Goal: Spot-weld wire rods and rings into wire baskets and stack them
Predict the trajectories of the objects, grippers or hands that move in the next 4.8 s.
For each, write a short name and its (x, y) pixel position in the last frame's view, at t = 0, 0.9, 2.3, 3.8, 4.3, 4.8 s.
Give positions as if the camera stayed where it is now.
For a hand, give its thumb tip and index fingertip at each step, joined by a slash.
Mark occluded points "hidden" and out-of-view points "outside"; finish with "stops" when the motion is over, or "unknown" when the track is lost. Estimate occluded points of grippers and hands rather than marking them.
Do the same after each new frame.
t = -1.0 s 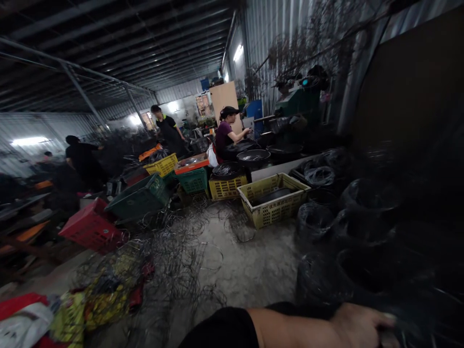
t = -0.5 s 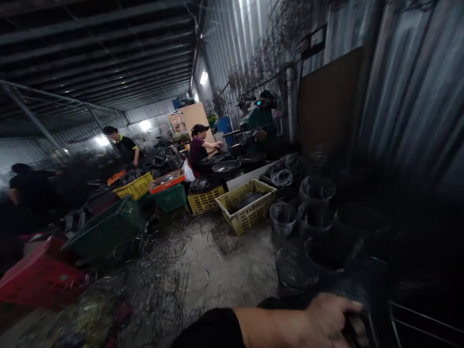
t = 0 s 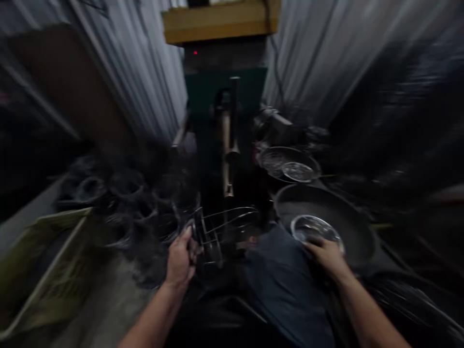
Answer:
wire basket frame: (214, 235) (216, 220) (212, 199) (223, 246) (218, 234) (220, 222)
left hand: (193, 227)/(196, 240) (201, 222)/(202, 221) (198, 198)/(200, 204) (207, 277)/(215, 261) (210, 245)/(207, 235) (210, 218)/(203, 214)
right hand: (302, 238)/(303, 237) (240, 211)/(242, 214) (231, 189)/(234, 190) (235, 217)/(232, 222) unknown

